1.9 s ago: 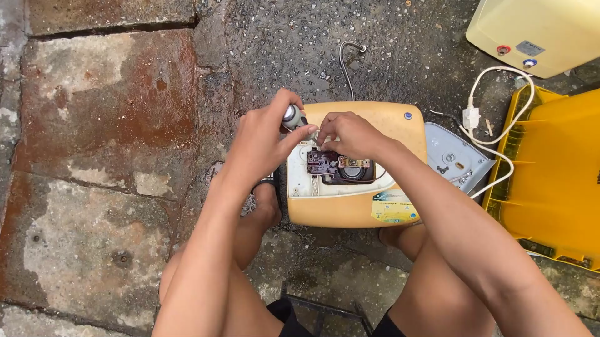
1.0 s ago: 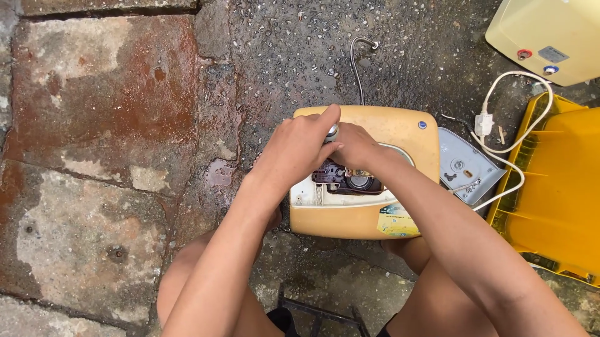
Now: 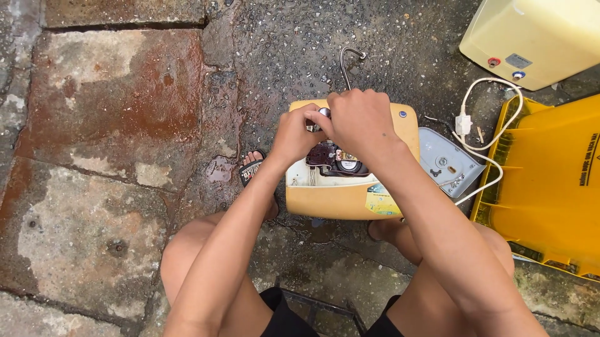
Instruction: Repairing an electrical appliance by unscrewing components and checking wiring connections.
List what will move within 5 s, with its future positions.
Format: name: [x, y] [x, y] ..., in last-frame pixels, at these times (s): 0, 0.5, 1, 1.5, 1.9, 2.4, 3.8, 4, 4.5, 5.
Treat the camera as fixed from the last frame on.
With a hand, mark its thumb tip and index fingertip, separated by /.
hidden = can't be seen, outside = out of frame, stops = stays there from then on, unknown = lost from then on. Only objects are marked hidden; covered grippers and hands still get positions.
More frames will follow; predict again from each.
right hand: [311, 113]/[340, 114] [324, 127]/[320, 112] [318, 121]/[336, 107] [320, 132]/[319, 114] [320, 130]/[324, 111] [310, 121]/[332, 113] [326, 117]/[336, 116] [323, 127]/[333, 115] [324, 121]/[341, 118] [317, 129]/[335, 115]

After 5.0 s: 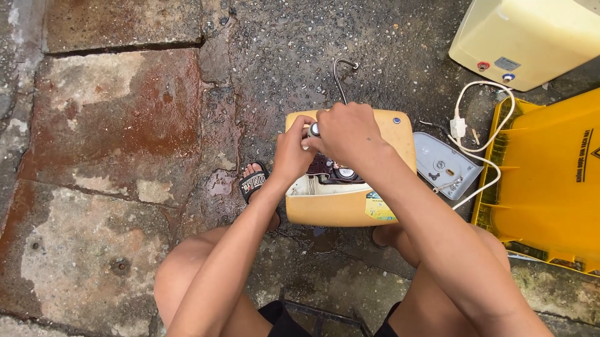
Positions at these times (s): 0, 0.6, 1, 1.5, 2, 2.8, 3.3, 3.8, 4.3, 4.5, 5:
grey and blue handled screwdriver: [313, 132] [312, 137] [311, 133] [313, 132] [311, 133] [310, 137] [307, 135] [316, 131] [313, 115] [324, 113] [303, 126]
left hand: [316, 145]/[315, 128] [324, 150]/[317, 122] [324, 150]/[316, 122] [315, 145]/[314, 128] [314, 143]/[315, 136] [315, 143]/[316, 145] [309, 141]/[314, 143] [326, 143]/[326, 136] [331, 123]/[329, 118] [344, 123]/[339, 119] [295, 126]/[307, 124]
right hand: [310, 139]/[328, 125] [309, 131]/[329, 126] [322, 129]/[327, 124] [319, 138]/[315, 127] [315, 140]/[319, 125] [317, 144]/[316, 130] [312, 140]/[315, 127] [432, 123]/[443, 88] [487, 182]/[492, 180] [473, 187]/[472, 188] [457, 187]/[456, 184]

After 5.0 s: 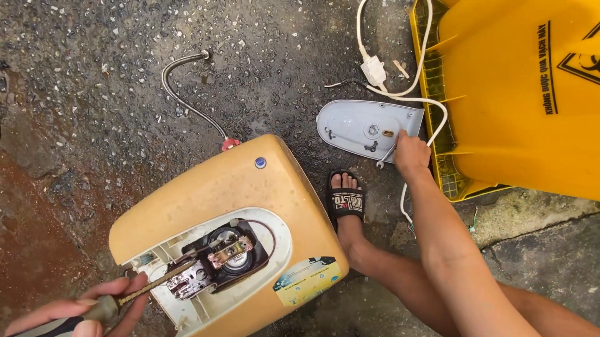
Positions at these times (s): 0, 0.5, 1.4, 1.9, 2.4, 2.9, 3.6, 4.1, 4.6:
grey and blue handled screwdriver: [89, 318] [64, 328] outside outside outside outside outside outside outside
left hand: [70, 332]/[90, 316] [69, 332]/[78, 316] outside/[43, 316] outside outside outside outside outside outside
right hand: [404, 148]/[403, 143] [405, 144]/[406, 140] [400, 147]/[402, 142] [289, 216]/[268, 198] outside outside outside outside [192, 299]/[196, 283]

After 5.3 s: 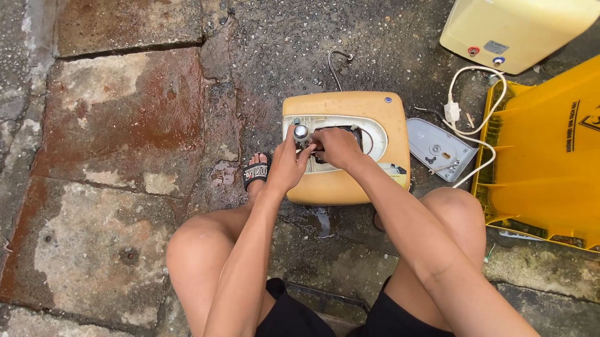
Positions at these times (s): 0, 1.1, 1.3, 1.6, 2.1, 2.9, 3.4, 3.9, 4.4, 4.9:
left hand: [311, 144]/[303, 135] [312, 149]/[311, 140] [322, 143]/[315, 139] [310, 151]/[310, 128] [314, 146]/[308, 124] [309, 148]/[310, 135] [316, 144]/[305, 131] [309, 149]/[301, 132] [304, 150]/[298, 126] [308, 150]/[298, 133]
right hand: [319, 154]/[317, 147] [319, 145]/[305, 138] [300, 134]/[317, 121] [309, 140]/[311, 126] [313, 143]/[317, 125] [306, 143]/[312, 133] [299, 128]/[310, 126] [297, 133]/[304, 132] [292, 142]/[296, 129] [290, 130]/[303, 131]

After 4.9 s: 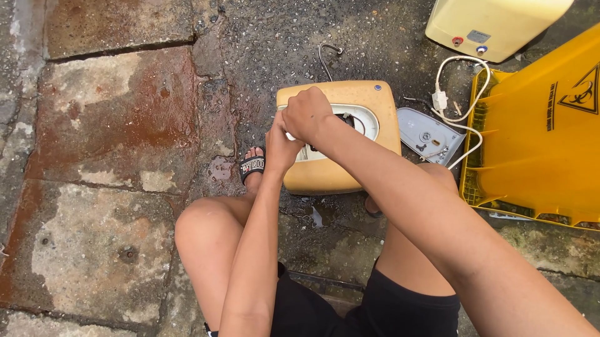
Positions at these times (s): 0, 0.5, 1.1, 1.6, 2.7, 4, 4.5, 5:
left hand: [303, 136]/[293, 119] [302, 134]/[296, 121] [310, 134]/[295, 117] [305, 132]/[296, 124] [308, 136]/[298, 118] [306, 134]/[302, 115] [307, 135]/[305, 124] [302, 136]/[306, 132]
right hand: [285, 118]/[297, 118] [296, 116]/[302, 114] [292, 115]/[296, 117] [293, 115]/[300, 116] [293, 119]/[305, 116] [299, 120]/[301, 116] [302, 116]/[304, 117] [300, 127]/[306, 118]

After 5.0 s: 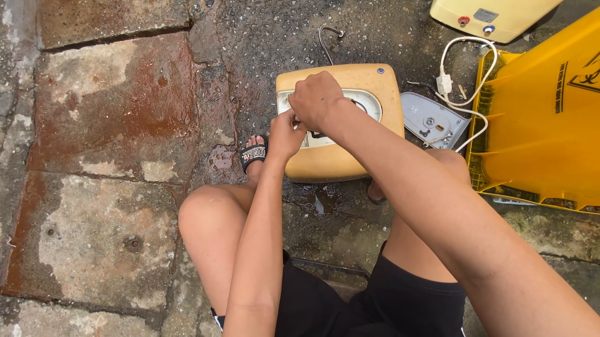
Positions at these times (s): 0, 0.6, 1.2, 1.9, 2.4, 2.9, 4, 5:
grey and blue handled screwdriver: [296, 122] [294, 120] [308, 117] [303, 110] [346, 92] [329, 118] [370, 93] [416, 70]
left hand: [302, 123]/[307, 119] [297, 124]/[301, 126] [288, 139]/[288, 123] [298, 129]/[291, 127] [297, 137]/[292, 134] [297, 134]/[290, 132] [303, 130]/[298, 128] [293, 111]/[289, 95]
right hand: [301, 114]/[307, 104] [296, 114]/[304, 104] [310, 130]/[315, 114] [303, 124]/[305, 117] [335, 108]/[331, 95] [323, 131]/[315, 121] [359, 105]/[350, 90] [397, 90]/[397, 74]

